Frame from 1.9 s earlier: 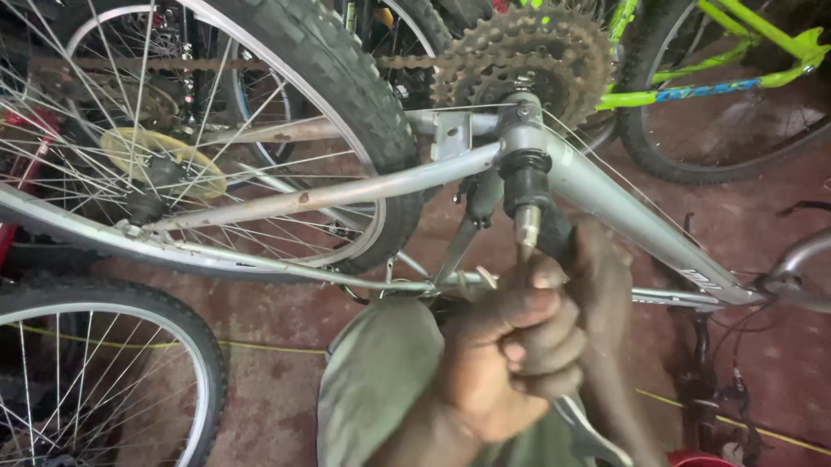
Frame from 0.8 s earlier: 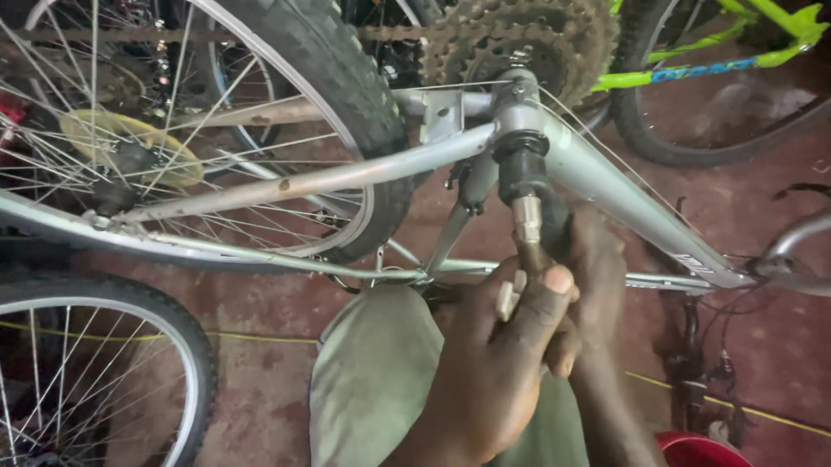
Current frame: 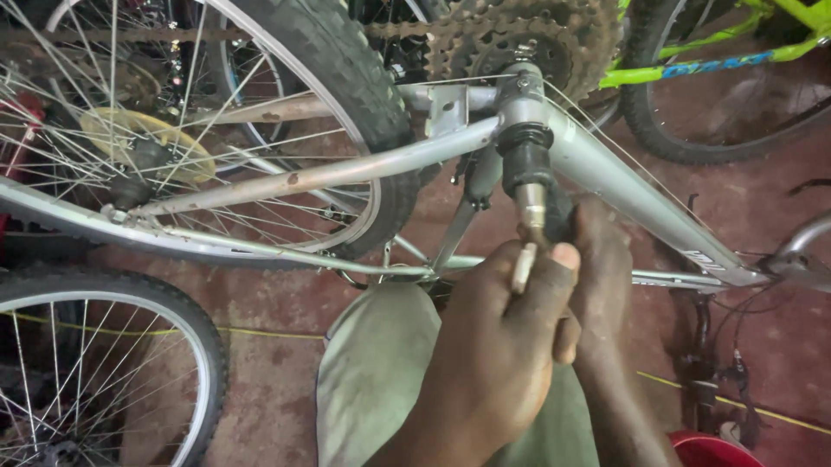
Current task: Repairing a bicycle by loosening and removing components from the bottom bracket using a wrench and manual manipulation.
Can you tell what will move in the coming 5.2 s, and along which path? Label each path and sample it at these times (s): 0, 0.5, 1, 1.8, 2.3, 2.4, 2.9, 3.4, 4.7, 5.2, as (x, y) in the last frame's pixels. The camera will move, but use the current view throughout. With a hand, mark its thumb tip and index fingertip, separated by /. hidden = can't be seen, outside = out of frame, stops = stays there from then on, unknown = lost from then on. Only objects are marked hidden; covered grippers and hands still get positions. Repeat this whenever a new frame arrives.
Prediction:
silver open-ended wrench: (522, 275) (517, 351) (500, 298) (537, 329) (482, 280) (495, 292) (533, 367) (476, 314) (504, 365) (519, 366)
left hand: (563, 261)/(567, 300) (546, 258)/(566, 283) (533, 252)/(555, 276) (501, 246)/(565, 231) (568, 292)/(554, 298) (557, 291)/(547, 322) (509, 278)/(564, 296) (532, 272)/(542, 280) (530, 287)/(539, 288) (491, 255)/(551, 298)
right hand: (535, 236)/(548, 232) (531, 239)/(540, 229) (533, 240)/(543, 218) (511, 233)/(536, 219) (521, 252)/(544, 216) (531, 252)/(548, 220) (551, 232)/(543, 225) (519, 240)/(538, 220) (520, 241)/(542, 215) (531, 239)/(552, 235)

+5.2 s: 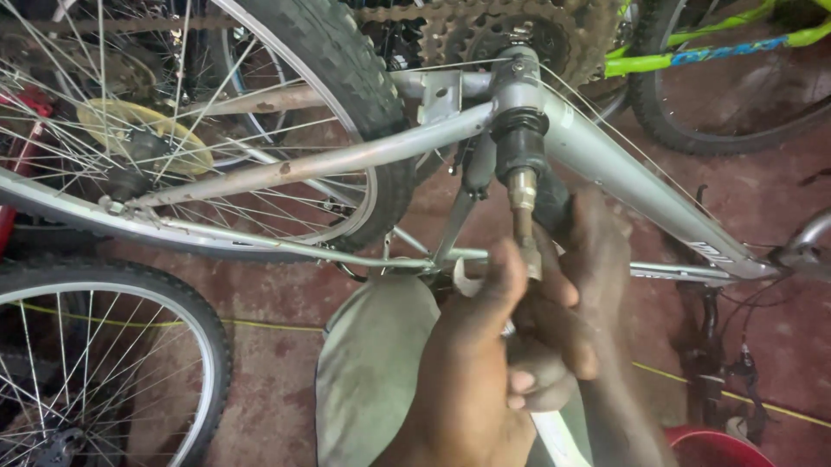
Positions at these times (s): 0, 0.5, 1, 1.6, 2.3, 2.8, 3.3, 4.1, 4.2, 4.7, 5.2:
silver open-ended wrench: (522, 370) (513, 369) (524, 366) (516, 368) (514, 368) (513, 366) (512, 366) (510, 367) (506, 367) (507, 369) (496, 370)
left hand: (495, 251)/(558, 298) (539, 284)/(542, 285) (492, 261)/(574, 270) (505, 267)/(571, 281) (506, 265)/(573, 270) (517, 266)/(582, 277) (510, 266)/(568, 271) (542, 293)/(550, 281) (535, 288)/(541, 295) (530, 288)/(558, 283) (509, 280)/(539, 285)
right hand: (539, 236)/(561, 232) (525, 240)/(552, 223) (545, 227)/(563, 229) (541, 243)/(564, 229) (539, 235)/(564, 226) (554, 224)/(565, 225) (534, 233)/(551, 220) (530, 235)/(555, 218) (531, 231)/(557, 211) (529, 231)/(549, 212) (531, 242)/(554, 223)

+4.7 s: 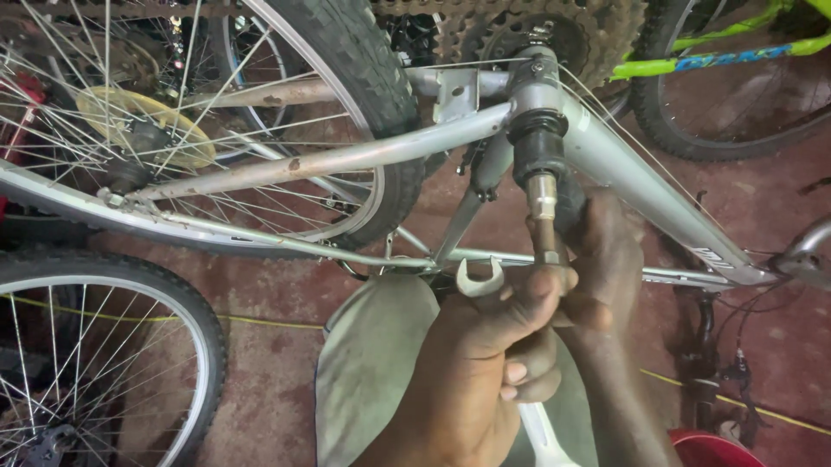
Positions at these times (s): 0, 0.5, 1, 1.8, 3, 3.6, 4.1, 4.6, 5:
silver open-ended wrench: (517, 368) (507, 370) (510, 372) (494, 361) (462, 264) (472, 295) (398, 248) (391, 259) (372, 273)
metal crank puller with socket end: (545, 232) (537, 234) (540, 237) (532, 239) (504, 248) (518, 298) (453, 243) (443, 250) (418, 267)
small crank bolt: hidden hidden hidden hidden (550, 217) (589, 301) hidden hidden hidden
black crank arm: (571, 206) (566, 208) (568, 206) (569, 209) (606, 212) stops
left hand: (543, 287)/(570, 282) (522, 278)/(551, 284) (511, 271)/(564, 284) (525, 279)/(547, 268) (500, 277)/(519, 258) (501, 310)/(512, 297) (447, 270)/(466, 246) (437, 273)/(455, 256) (411, 287)/(432, 271)
right hand: (537, 230)/(557, 211) (538, 240)/(561, 221) (545, 241)/(568, 220) (541, 239)/(566, 201) (579, 238)/(620, 171) (608, 317)/(611, 298) (638, 354)/(628, 353) (593, 355)/(587, 348) (581, 355)/(577, 345)

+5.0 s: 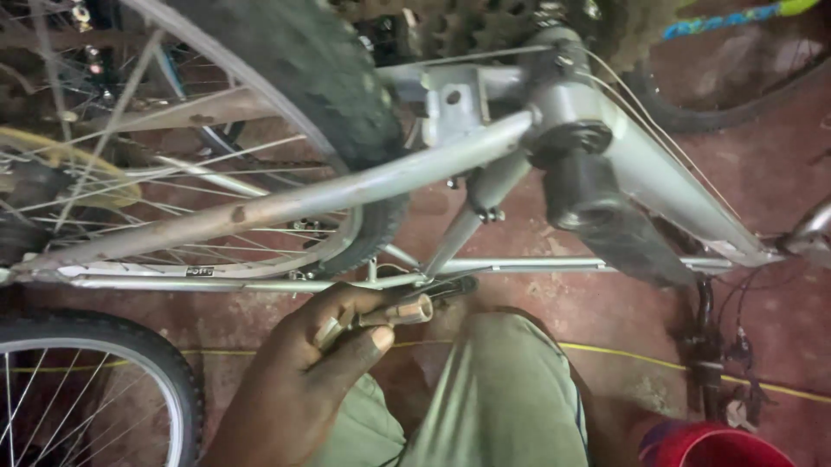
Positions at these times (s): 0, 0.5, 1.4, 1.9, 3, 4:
silver open-ended wrench: (327, 335) (443, 397) (412, 222) (378, 218) (363, 188) (385, 215)
metal crank puller with socket end: (387, 315) (480, 396) (650, 314) (643, 302) (691, 339) (670, 338)
left hand: (382, 345)/(407, 318) (465, 418)/(478, 391) (411, 227)/(414, 139) (409, 217)/(404, 135) (420, 194)/(415, 126) (419, 217)/(402, 153)
right hand: (577, 335)/(571, 323) (599, 395)/(579, 346) (621, 352)/(668, 290) (615, 344)/(707, 256) (803, 383)/(650, 389) (660, 384)/outside

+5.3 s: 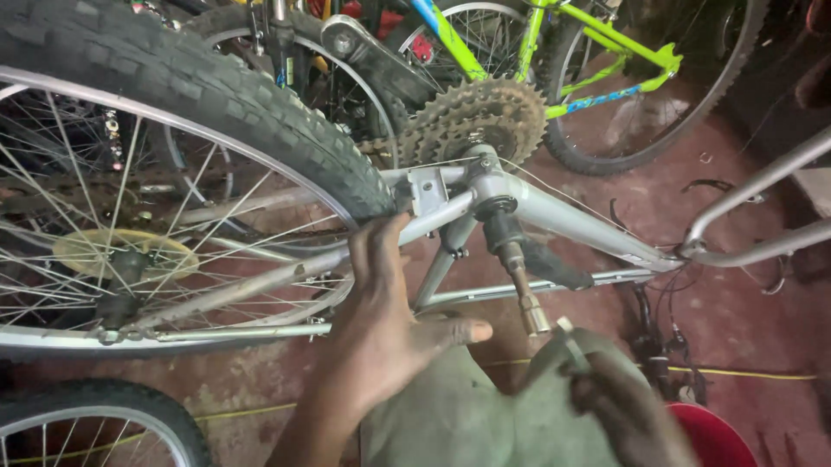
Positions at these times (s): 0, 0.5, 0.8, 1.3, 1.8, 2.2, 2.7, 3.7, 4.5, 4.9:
silver open-ended wrench: (582, 363) (604, 252) (603, 230) (600, 266) (549, 288) (522, 284) (502, 287) (610, 262) (569, 215) (572, 241)
black crank arm: (543, 262) (543, 262) (543, 262) (543, 262) (543, 262) (543, 262) (497, 264) (534, 257) (523, 267) (487, 270)
rusty chainrings with crank: (473, 132) (473, 132) (473, 132) (473, 132) (473, 132) (473, 132) (473, 134) (464, 126) (454, 133) (452, 137)
left hand: (492, 336)/(401, 209) (526, 352)/(405, 218) (526, 353)/(409, 218) (537, 344)/(411, 219) (539, 342)/(439, 235) (542, 340)/(446, 257) (544, 342)/(450, 273) (563, 349)/(531, 234) (551, 339)/(516, 235) (556, 345)/(501, 236)
right hand: (581, 394)/(563, 374) (609, 267)/(585, 238) (595, 259)/(564, 223) (584, 286)/(574, 247) (537, 298)/(536, 280) (517, 310)/(514, 302) (497, 306)/(470, 312) (601, 280)/(610, 272) (545, 241)/(564, 214) (549, 262)/(564, 251)

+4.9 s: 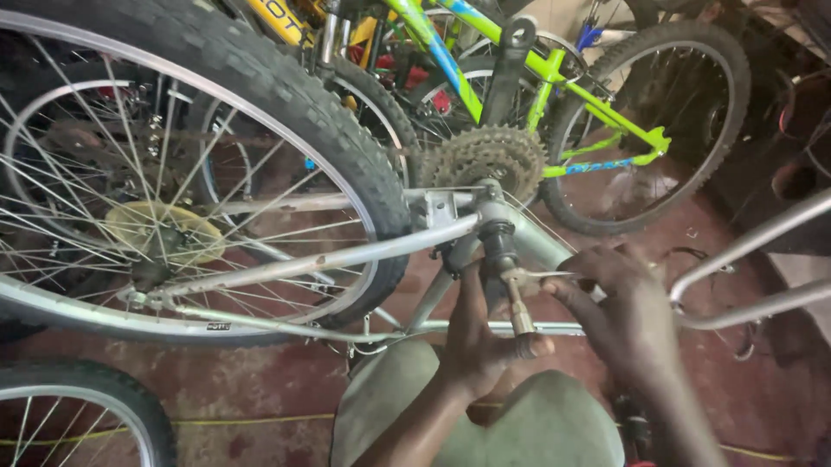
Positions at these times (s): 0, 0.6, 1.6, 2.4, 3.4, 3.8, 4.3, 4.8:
silver open-ended wrench: (571, 275) (508, 292) (588, 235) (594, 253) (545, 310) (632, 245) (614, 230) (584, 276)
black crank arm: (495, 283) (489, 278) (426, 286) (417, 273) (439, 285) (432, 281) (434, 274) (431, 268)
rusty chainrings with crank: (482, 170) (482, 171) (469, 174) (484, 171) (493, 181) (493, 178) (500, 171) (510, 173)
left hand: (546, 352)/(511, 259) (552, 341)/(504, 263) (536, 340)/(474, 250) (534, 339)/(473, 245) (539, 349)/(486, 272) (542, 348)/(478, 265) (541, 342)/(479, 257) (543, 344)/(483, 260)
right hand: (549, 290)/(563, 283) (518, 309)/(508, 295) (555, 264)/(570, 235) (554, 278)/(571, 249) (547, 320)/(531, 324) (572, 279)/(585, 243) (559, 262)/(574, 219) (547, 292)/(559, 288)

